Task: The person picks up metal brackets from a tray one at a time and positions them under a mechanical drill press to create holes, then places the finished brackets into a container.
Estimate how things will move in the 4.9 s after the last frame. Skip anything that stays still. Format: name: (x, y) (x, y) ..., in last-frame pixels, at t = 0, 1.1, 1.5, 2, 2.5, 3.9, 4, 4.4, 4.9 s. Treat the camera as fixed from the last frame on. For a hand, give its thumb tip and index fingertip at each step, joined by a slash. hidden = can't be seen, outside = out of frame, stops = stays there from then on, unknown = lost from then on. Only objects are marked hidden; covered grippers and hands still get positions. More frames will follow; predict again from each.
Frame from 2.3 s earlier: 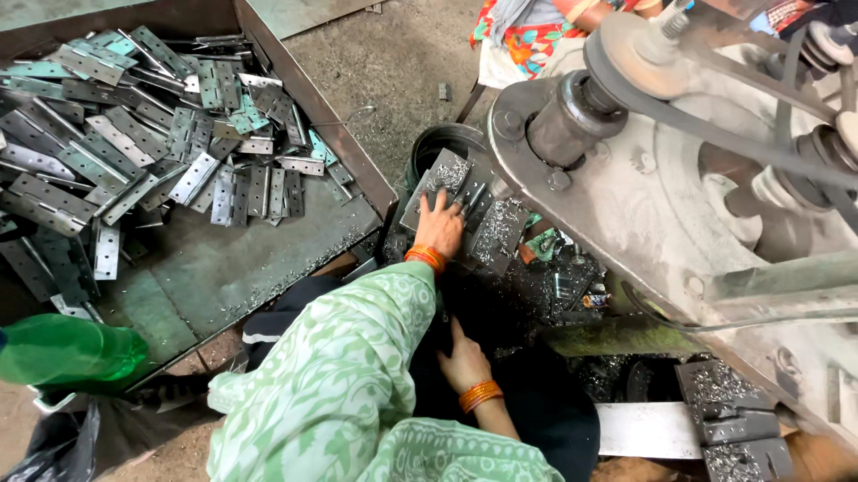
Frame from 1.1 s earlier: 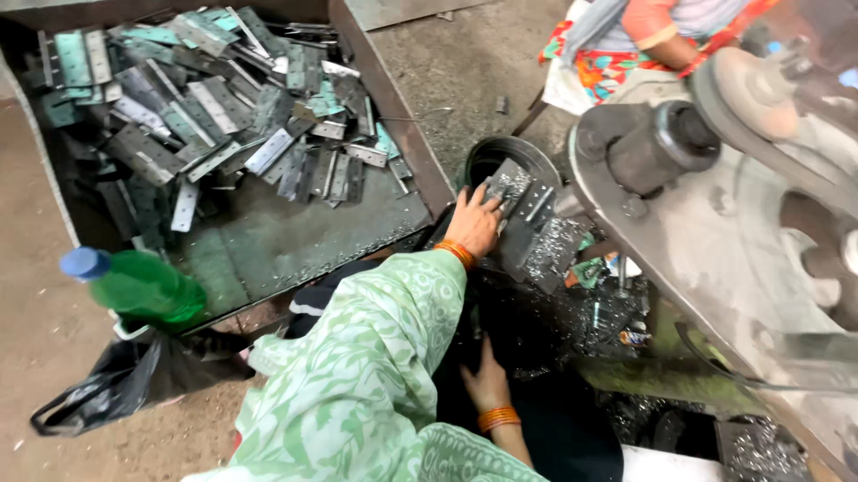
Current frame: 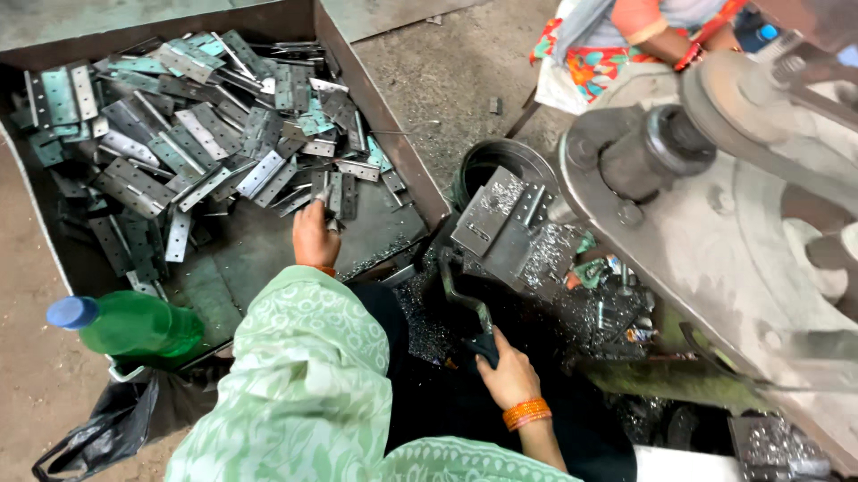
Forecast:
steel hinge bracket: (326, 195) (523, 216) (525, 215) (527, 213) (525, 217) (508, 250) (506, 255) (509, 271) (539, 254)
bent metal lever with dark grip: (484, 335) (492, 335) (478, 346) (472, 352) (475, 353) (488, 330) (488, 331) (496, 333) (486, 327)
left hand: (328, 224)/(326, 205) (501, 259)/(499, 249) (500, 260)/(501, 247) (504, 252)/(506, 243) (507, 242)/(507, 234) (485, 283)/(484, 272) (482, 287)/(484, 272) (504, 285)/(508, 270) (501, 251)/(496, 231)
right hand: (479, 359)/(494, 323) (481, 357)/(500, 322) (465, 376)/(493, 336) (458, 379)/(486, 343) (459, 381)/(484, 344) (475, 355)/(498, 320) (476, 355)/(498, 320) (495, 335)/(516, 309) (550, 278)/(562, 274)

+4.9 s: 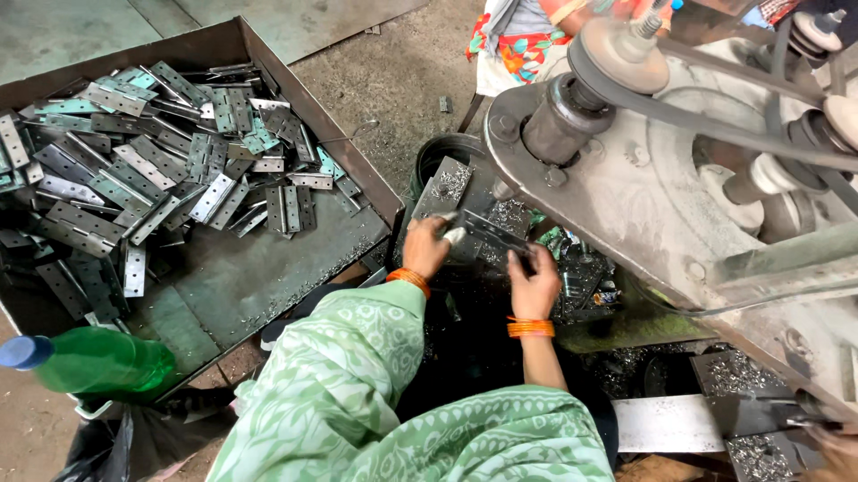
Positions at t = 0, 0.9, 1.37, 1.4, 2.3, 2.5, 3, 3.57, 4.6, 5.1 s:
steel hinge bracket: (495, 234) (471, 230) (471, 220) (470, 219) (479, 207) (482, 203) (482, 199) (484, 194) stops
bent metal lever with dark grip: (453, 312) (460, 316) (460, 325) (457, 328) (450, 335) (460, 323) (454, 332) (455, 336) (466, 317) (455, 339)
left hand: (459, 237)/(452, 218) (458, 258)/(457, 252) (460, 247)/(458, 242) (460, 246)/(458, 242) (464, 230)/(467, 222) (466, 223)/(468, 216) (465, 228)/(465, 221) (471, 222)/(470, 214) (471, 228)/(471, 219) (474, 229)/(474, 218)
right hand: (509, 256)/(520, 250) (452, 343)/(474, 306) (451, 353)/(470, 315) (448, 358)/(468, 320) (443, 366)/(465, 325) (455, 350)/(472, 311) (447, 359)/(467, 319) (448, 360)/(466, 320) (462, 339)/(475, 305) (444, 368)/(468, 326)

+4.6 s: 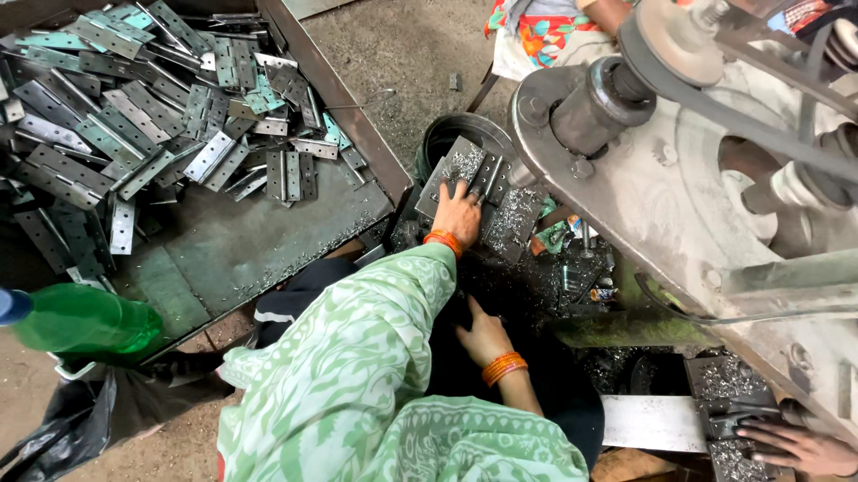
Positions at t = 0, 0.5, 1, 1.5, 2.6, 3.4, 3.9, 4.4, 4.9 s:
steel hinge bracket: (283, 175) (283, 175) (283, 175) (281, 178) (489, 204) (492, 190) (491, 184) stops
bent metal lever with dark grip: (460, 305) (445, 327) (454, 304) (457, 308) (454, 296) (455, 311) (448, 316) (433, 332) (456, 313)
left hand: (472, 215)/(472, 206) (476, 216)/(477, 205) (307, 208)/(298, 193) (288, 193)/(260, 187) (448, 243)/(454, 223) (471, 231)/(467, 231) (469, 229)/(466, 227) (467, 229)/(464, 227) (469, 222)/(466, 220)
right hand: (454, 327)/(469, 293) (432, 354)/(460, 314) (453, 333)/(470, 302) (454, 336)/(469, 301) (450, 325)/(466, 291) (448, 331)/(467, 296) (440, 339)/(460, 303) (424, 348)/(449, 313) (450, 335)/(468, 299)

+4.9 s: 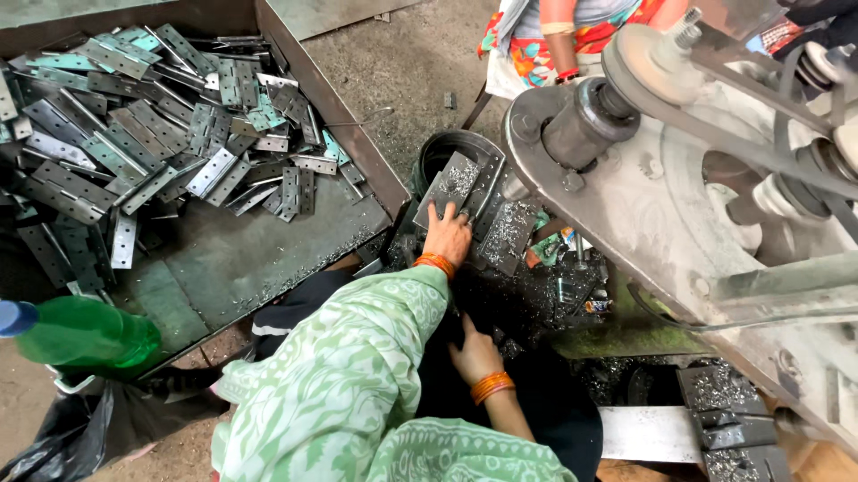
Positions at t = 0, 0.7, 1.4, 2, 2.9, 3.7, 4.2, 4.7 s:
steel hinge bracket: (484, 189) (484, 182) (483, 191) (487, 193) (470, 243) (474, 228) (476, 209) (480, 206)
left hand: (465, 231)/(462, 230) (467, 216)/(465, 215) (468, 219)/(468, 211) (467, 226)/(464, 220) (458, 253)/(463, 239) (464, 251)/(460, 239) (459, 237)/(456, 231) (461, 233)/(464, 223)
right hand: (450, 345)/(467, 308) (441, 350)/(460, 312) (440, 353)/(458, 316) (449, 335)/(466, 300) (470, 301)/(487, 279) (471, 267)/(473, 246) (433, 353)/(455, 314) (451, 342)/(469, 304)

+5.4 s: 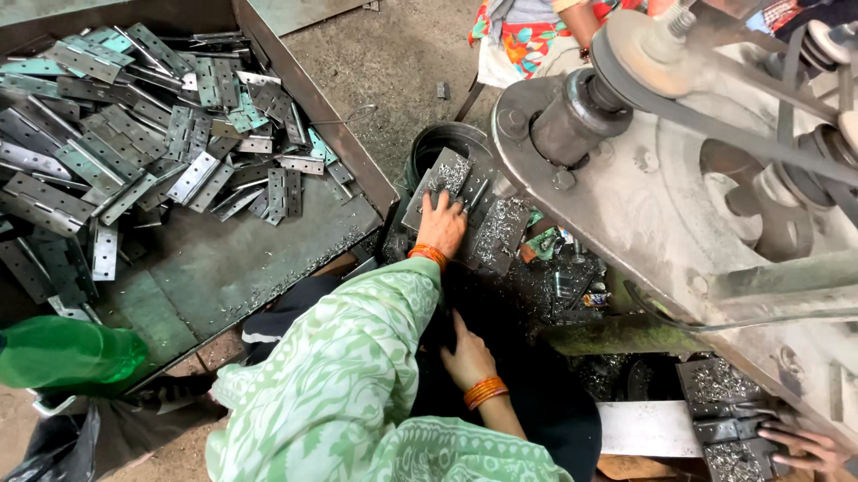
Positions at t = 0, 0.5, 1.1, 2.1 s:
left hand: (460, 221)/(462, 212) (461, 224)/(462, 214) (434, 206)/(437, 189) (302, 221)/(293, 201)

